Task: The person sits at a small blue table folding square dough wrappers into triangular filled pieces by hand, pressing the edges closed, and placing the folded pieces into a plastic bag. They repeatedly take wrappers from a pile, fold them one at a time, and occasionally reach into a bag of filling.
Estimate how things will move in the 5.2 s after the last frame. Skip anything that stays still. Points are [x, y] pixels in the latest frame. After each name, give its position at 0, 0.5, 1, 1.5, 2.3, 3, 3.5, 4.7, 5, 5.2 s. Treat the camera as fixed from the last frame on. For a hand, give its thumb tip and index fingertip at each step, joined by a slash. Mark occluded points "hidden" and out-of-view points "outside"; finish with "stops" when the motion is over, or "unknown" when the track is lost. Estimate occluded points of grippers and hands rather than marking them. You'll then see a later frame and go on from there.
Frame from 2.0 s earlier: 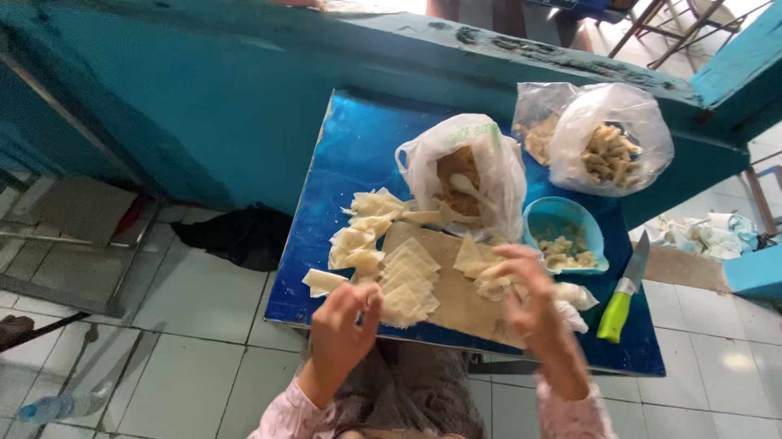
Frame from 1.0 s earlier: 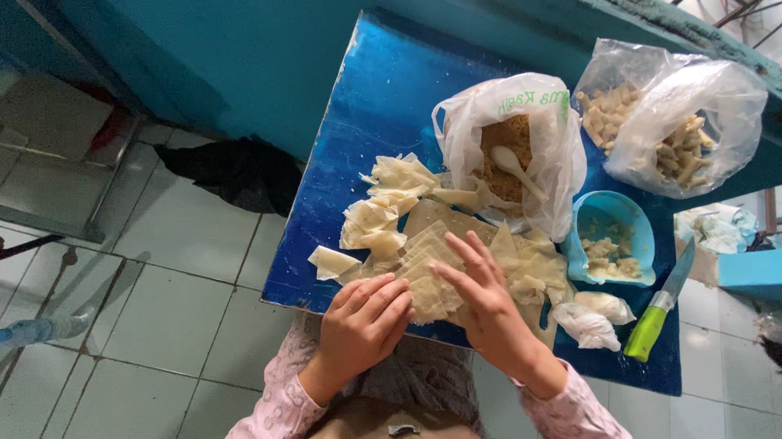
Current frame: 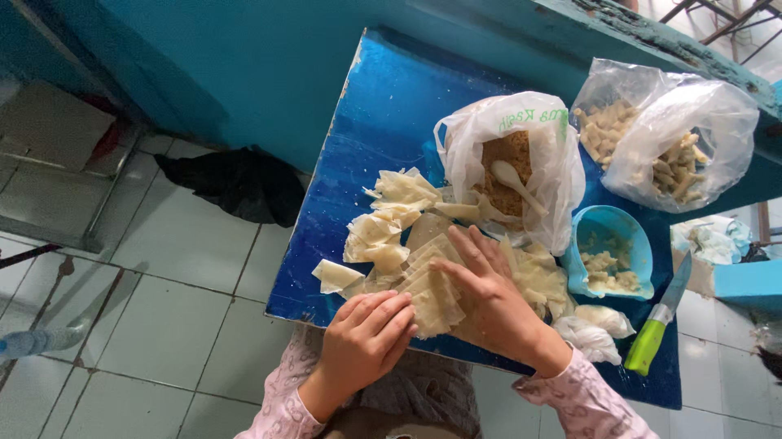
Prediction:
right hand: [460, 302]/[437, 262] [491, 270]/[445, 239] [499, 274]/[458, 236] [484, 280]/[446, 249] [486, 283]/[435, 250] [483, 281]/[441, 249] [494, 307]/[449, 269] [565, 321]/[576, 304] [503, 319]/[518, 288] [503, 287]/[510, 257]

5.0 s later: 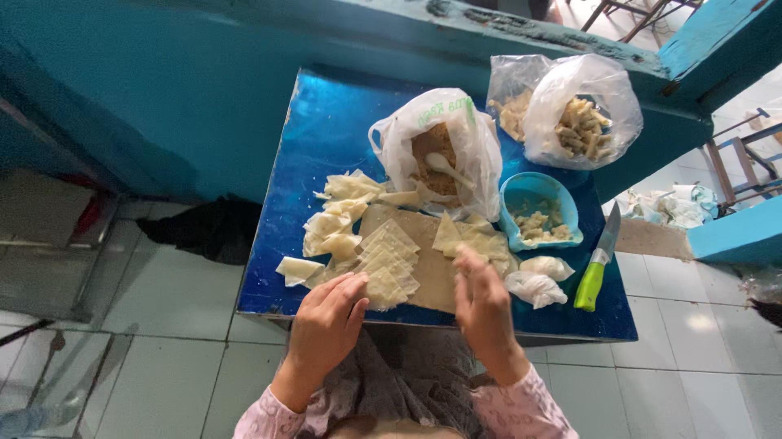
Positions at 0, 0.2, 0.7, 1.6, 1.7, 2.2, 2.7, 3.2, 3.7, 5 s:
white plastic spoon: [447, 168] [447, 168] [447, 168] [447, 168] [447, 168] [440, 168] [434, 158] [428, 160] [470, 222] [413, 201]
square dough wrapper: hidden hidden [386, 288] [446, 285] stops
left hand: [365, 299]/[363, 277] [358, 296]/[357, 274] [367, 266]/[358, 266] [407, 289]/[401, 279] [427, 292]/[419, 282] [428, 298]/[429, 286] [429, 293]/[428, 285] [428, 293]/[431, 280] [424, 292]/[426, 273] [439, 299]/[436, 292]
right hand: [458, 283]/[462, 250] [449, 253]/[445, 221] [413, 303]/[404, 254] [483, 295]/[476, 256] [496, 283]/[498, 254] [460, 191]/[456, 181] [453, 154]/[448, 155] [458, 153]/[450, 154] [519, 224]/[509, 222] [463, 286]/[469, 280]

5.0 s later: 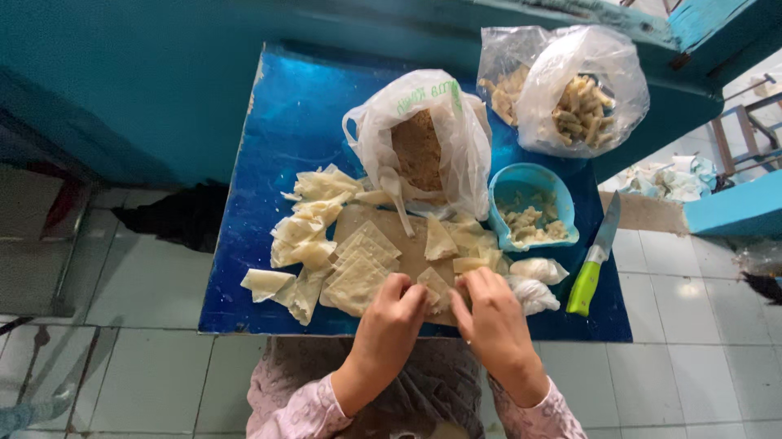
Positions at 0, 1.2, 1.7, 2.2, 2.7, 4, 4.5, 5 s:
left hand: [426, 304]/[422, 296] [423, 323]/[420, 303] [423, 292]/[413, 288] [410, 306]/[413, 295] [406, 309]/[415, 294] [415, 296]/[422, 287] [411, 304]/[414, 296] [419, 290]/[424, 262]
right hand: [451, 289]/[458, 282] [442, 314]/[438, 296] [435, 299]/[441, 296] [435, 303]/[433, 291] [439, 311]/[436, 293] [434, 290]/[436, 283] [436, 302]/[432, 288] [436, 299]/[428, 274]

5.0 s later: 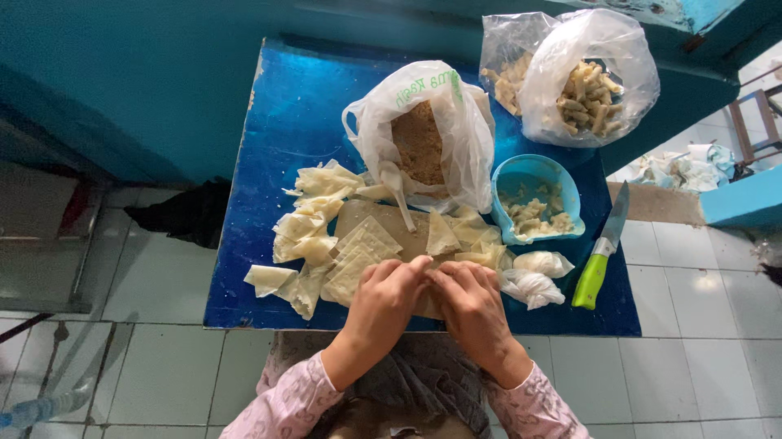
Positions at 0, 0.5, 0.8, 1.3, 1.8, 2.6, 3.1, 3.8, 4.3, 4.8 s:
white plastic spoon: [397, 193] [397, 193] [397, 193] [397, 193] [397, 193] [400, 187] [403, 176] [439, 146] [453, 159] [451, 298]
square dough wrapper: [428, 273] [421, 271] [477, 218] [611, 83] hidden hidden hidden hidden hidden hidden
square dough wrapper: hidden hidden hidden hidden [366, 280] [424, 291] [426, 290] [429, 286] [426, 288] [421, 289]
left hand: [422, 284]/[427, 256] [362, 260]/[346, 225] [315, 266]/[287, 230] [305, 255]/[296, 241] [344, 258]/[336, 257] [403, 298]/[392, 288] [405, 299]/[401, 279] [405, 300]/[408, 277] [402, 297]/[402, 275] [401, 295]/[398, 279]
right hand: [440, 293]/[432, 268] [430, 282]/[426, 265] [487, 230]/[486, 225] [633, 79]/[627, 65] [394, 307]/[383, 290] [405, 215]/[417, 208] [413, 200]/[422, 200] [465, 140]/[461, 141] [490, 161]/[479, 160] [487, 321]/[482, 302]

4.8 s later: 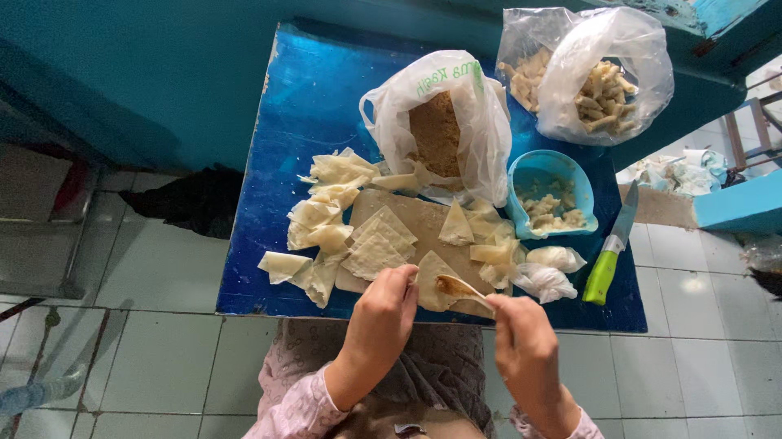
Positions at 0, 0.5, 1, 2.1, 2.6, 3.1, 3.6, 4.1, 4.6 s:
white plastic spoon: [464, 291] [455, 208] [445, 163] stops
left hand: [414, 287]/[412, 270] [433, 287]/[432, 274] [439, 292]/[433, 280] [424, 292]/[421, 286] [425, 292]/[426, 277] [416, 303]/[424, 287] [424, 293]/[419, 287] [415, 299]/[413, 294] [416, 293]/[416, 283]
right hand: [499, 314]/[495, 296] [471, 242]/[473, 231] [471, 295]/[474, 289] [439, 291]/[444, 283] [455, 295]/[451, 288] [457, 315]/[444, 293] [445, 292]/[449, 286] [438, 290]/[440, 284] [438, 290]/[438, 277]

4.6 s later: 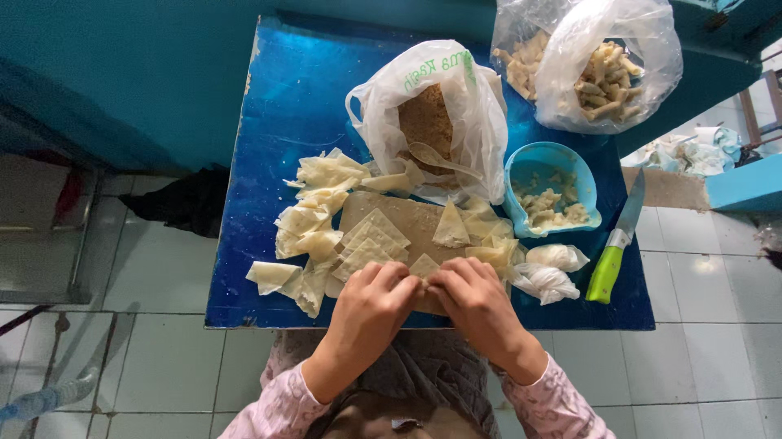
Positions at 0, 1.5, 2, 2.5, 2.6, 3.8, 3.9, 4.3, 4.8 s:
white plastic spoon: [437, 160] [437, 160] [437, 160] [437, 160] [437, 160] [437, 160] [437, 160] [447, 147] [444, 129]
square dough wrapper: [424, 271] [419, 263] [414, 271] [606, 85] [597, 88] hidden hidden hidden hidden
left hand: [412, 296]/[412, 285] [399, 274]/[406, 239] [334, 256]/[319, 222] [339, 266]/[321, 228] [339, 265]/[321, 229] [358, 257]/[358, 231] [393, 273]/[383, 258] [407, 278]/[401, 272] [385, 282]/[392, 269]
right hand: [436, 291]/[435, 278] [434, 275]/[428, 255] [424, 280]/[425, 270] [601, 74]/[618, 79] [589, 84]/[606, 89] [469, 269]/[454, 245] [479, 211]/[473, 201] [467, 162]/[474, 156] [464, 122]/[465, 120]

